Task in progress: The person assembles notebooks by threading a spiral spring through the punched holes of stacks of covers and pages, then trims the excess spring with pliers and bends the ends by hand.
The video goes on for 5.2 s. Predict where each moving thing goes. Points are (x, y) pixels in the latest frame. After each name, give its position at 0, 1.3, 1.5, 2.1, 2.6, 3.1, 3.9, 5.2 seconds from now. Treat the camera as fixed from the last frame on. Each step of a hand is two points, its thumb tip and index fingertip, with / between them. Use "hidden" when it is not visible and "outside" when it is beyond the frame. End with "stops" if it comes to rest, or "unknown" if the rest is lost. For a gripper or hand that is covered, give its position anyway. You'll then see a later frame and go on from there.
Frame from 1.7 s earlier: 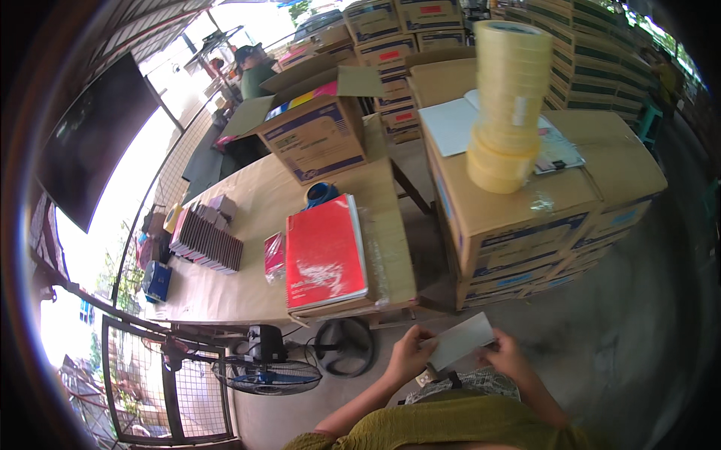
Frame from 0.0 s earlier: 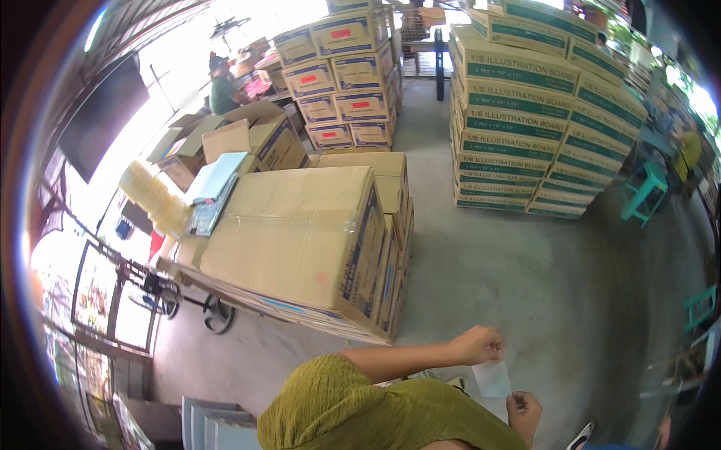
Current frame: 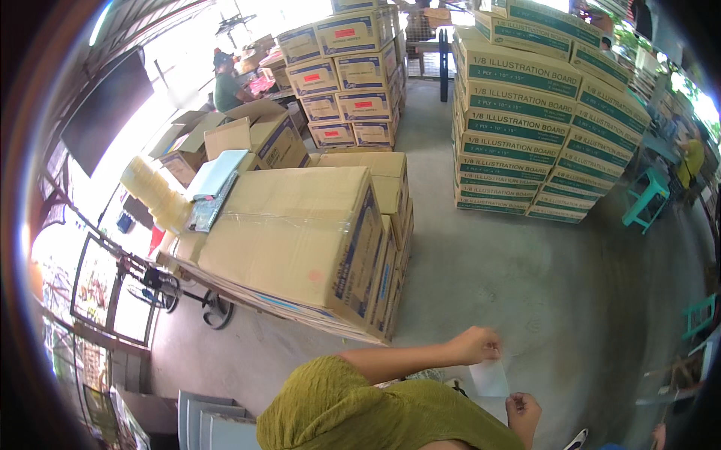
yellow-orange punched cover sheet with white back: (490, 379) (589, 241) (597, 225) (600, 191) (595, 182) (591, 201) (638, 223) (696, 226)
left hand: (494, 355)/(494, 349) (588, 234)/(586, 233) (596, 215)/(594, 216) (600, 179)/(599, 179) (596, 177)/(594, 178) (594, 200)/(593, 199) (641, 217)/(637, 217) (696, 208)/(693, 209)
right hand: (508, 400)/(511, 399) (591, 248)/(590, 240) (601, 226)/(600, 217) (605, 197)/(606, 198) (610, 199)/(611, 200) (639, 240)/(639, 245) (677, 240)/(676, 245) (698, 228)/(697, 229)

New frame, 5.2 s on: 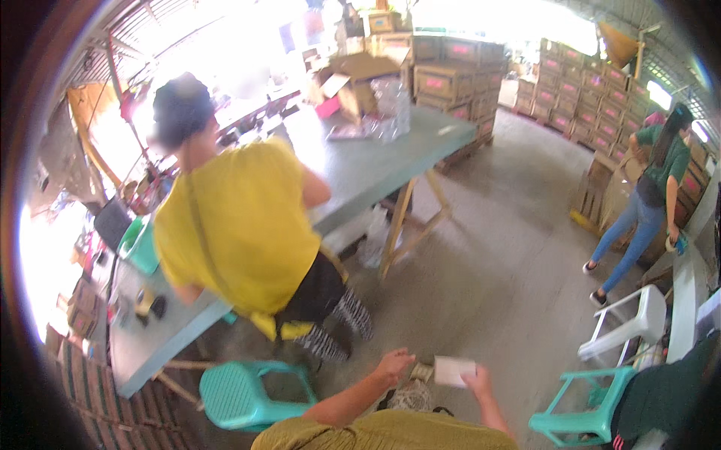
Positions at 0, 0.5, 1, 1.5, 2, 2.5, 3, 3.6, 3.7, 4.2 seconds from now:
yellow-orange punched cover sheet with white back: (454, 371) (522, 264) (549, 201) (546, 189) hidden hidden hidden (365, 113) (366, 113) hidden
left hand: (416, 351)/(413, 349) (511, 217)/(513, 221) (506, 157)/(507, 160) (484, 106)/(484, 107) (486, 50)/(491, 54) (442, 40)/(444, 40) (397, 63)/(398, 65) (357, 77)/(356, 80) (350, 77)/(348, 80) (333, 79)/(331, 81)
right hand: (466, 377)/(469, 370) (535, 336)/(538, 335) (551, 203)/(551, 200) (545, 189)/(547, 191) (510, 152)/(510, 152) (440, 136)/(438, 136) (405, 127)/(404, 128) (367, 111)/(366, 112) (368, 112)/(368, 113) (374, 110)/(375, 110)

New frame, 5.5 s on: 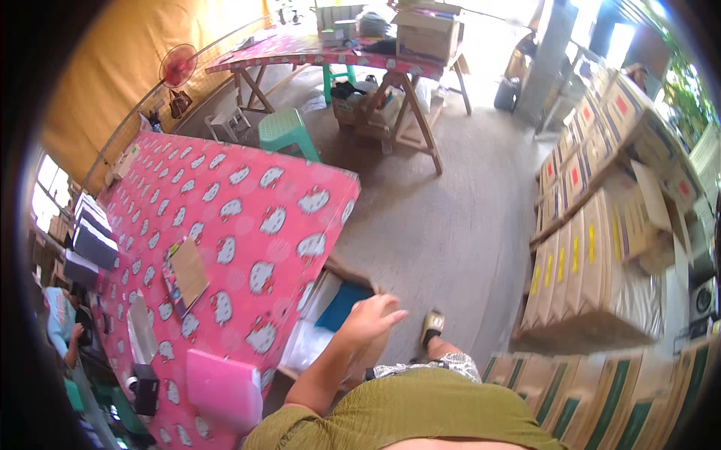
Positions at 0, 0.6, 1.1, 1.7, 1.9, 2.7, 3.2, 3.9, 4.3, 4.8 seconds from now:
yellow-orange punched cover sheet with white back: hidden (455, 164) (378, 126) (320, 48) (317, 37) (318, 52) (342, 28) hidden hidden hidden
yellow unbound notebook: hidden hidden (374, 35) (374, 35) (374, 35) (377, 42) (333, 22) (331, 20) stops
left hand: (402, 320)/(392, 305) (398, 173)/(389, 174) (356, 106)/(348, 110) (314, 52)/(314, 48) (307, 46)/(312, 40) (312, 52)/(313, 53) (329, 32)/(331, 33) (329, 33)/(328, 24) (332, 32)/(331, 24) (335, 28)/(336, 25)
right hand: (493, 415)/(493, 415) (463, 164)/(461, 165) (385, 121)/(385, 121) (350, 35)/(350, 37) (384, 38)/(392, 42) (392, 54)/(399, 52) (340, 34)/(345, 31) (338, 34)/(342, 29) (337, 35)/(341, 32) (346, 29)/(350, 25)

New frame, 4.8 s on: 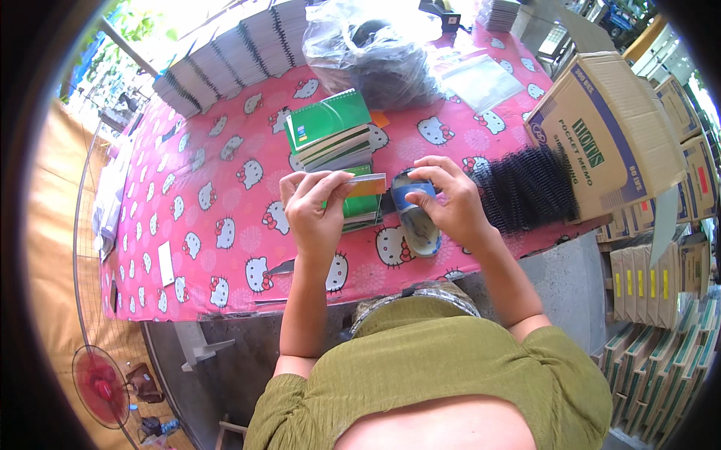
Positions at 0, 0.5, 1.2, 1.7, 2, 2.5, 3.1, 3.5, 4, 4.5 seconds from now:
yellow unbound notebook: (358, 186) (568, 190) (665, 218) (656, 151) (640, 141) hidden hidden hidden hidden hidden
teal plastic stool: hidden hidden hidden hidden hidden (378, 376) (353, 360) (351, 362) hidden hidden
blue and grey slipper: (415, 214) (415, 214) (415, 214) (415, 214) (415, 214) (415, 214) (443, 236) (448, 245) (452, 243) (430, 148)
left hand: (342, 189)/(340, 179) (480, 179)/(474, 138) (628, 130)/(615, 121) (597, 159)/(598, 143) (568, 227)/(573, 189) (372, 364)/(367, 365) (357, 377)/(364, 380) (340, 357)/(347, 362) (338, 330)/(342, 334) (313, 324)/(313, 324)
right hand: (415, 191)/(421, 168) (555, 193)/(566, 184) (652, 213)/(656, 185) (632, 137)/(634, 120) (630, 139)/(641, 119) (534, 261)/(539, 238) (444, 277)/(441, 259) (448, 285)/(444, 265) (448, 285)/(449, 269) (432, 194)/(426, 187)

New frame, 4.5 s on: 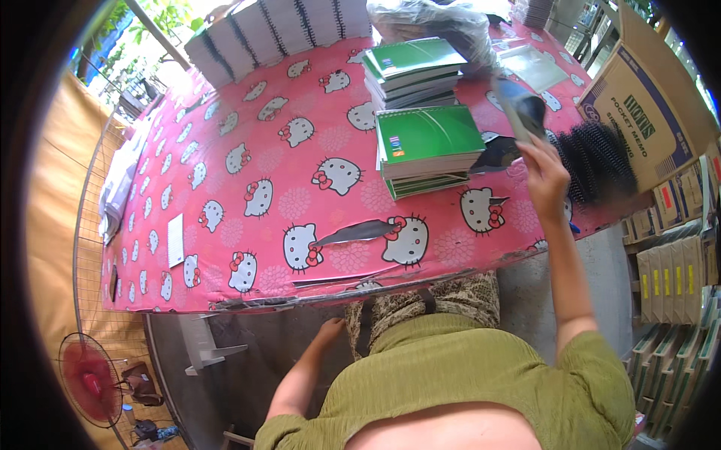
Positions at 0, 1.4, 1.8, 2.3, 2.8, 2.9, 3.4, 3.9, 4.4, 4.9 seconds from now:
blue and grey slipper: (520, 110) (496, 117) stops
green unbound notebook: (428, 135) (405, 160) (405, 153) (406, 163) (399, 158) stops
bundle of black spiral springs: (594, 163) (594, 163) (594, 163) (594, 163) (587, 166) (592, 168) (582, 171) (578, 164) (579, 161) (620, 140)
single black spiral spring: hidden (555, 158) (506, 139) (530, 146) hidden hidden hidden hidden hidden hidden
left hand: (350, 321)/(348, 322) (412, 132)/(407, 122) (412, 126)/(408, 111) (409, 141)/(404, 123) (581, 167)/(550, 168) (585, 162)/(548, 170) (588, 152)/(559, 167) (583, 138)/(579, 155) (592, 144)/(592, 156) (619, 179)/(613, 114)
right hand: (526, 155)/(522, 147) (557, 175)/(561, 168) (508, 151)/(507, 132) (528, 145)/(534, 137) (608, 127)/(623, 146) (599, 130)/(615, 146) (595, 134)/(598, 145) (600, 138)/(584, 152) (598, 155)/(578, 143) (617, 183)/(626, 129)

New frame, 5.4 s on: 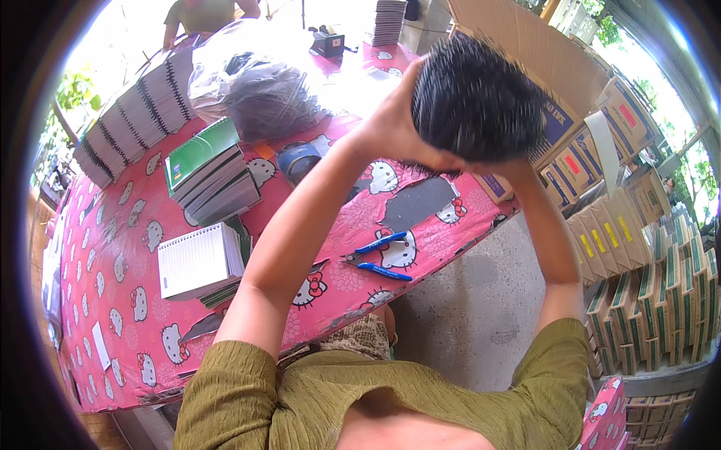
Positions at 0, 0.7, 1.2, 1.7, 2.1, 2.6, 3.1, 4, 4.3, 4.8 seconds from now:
green unbound notebook: (198, 260) (198, 260) (198, 260) (198, 261) (171, 271) (171, 254) (174, 265) (168, 265) (161, 269) (156, 280)
bundle of black spiral springs: (475, 103) (447, 190) (415, 204) (380, 209) stops
single black spiral spring: hidden hidden hidden hidden hidden hidden hidden (236, 227) (227, 238) (226, 249)
left hand: (451, 167)/(440, 64) (408, 227)/(455, 185) (391, 285)/(403, 212) (149, 261)/(149, 244) (160, 261)/(170, 242) (158, 267)/(127, 244) (188, 256)/(176, 242) (197, 253)/(183, 245) (198, 254)/(182, 243) (199, 264)/(183, 252)
right hand: (453, 159)/(467, 108) (498, 160)/(469, 141) (403, 196)/(402, 181) (261, 199)/(252, 191) (231, 270)/(214, 254) (232, 234)/(239, 205) (239, 250)/(238, 217) (235, 238)/(218, 221) (221, 247)/(215, 233) (251, 182)/(263, 169)

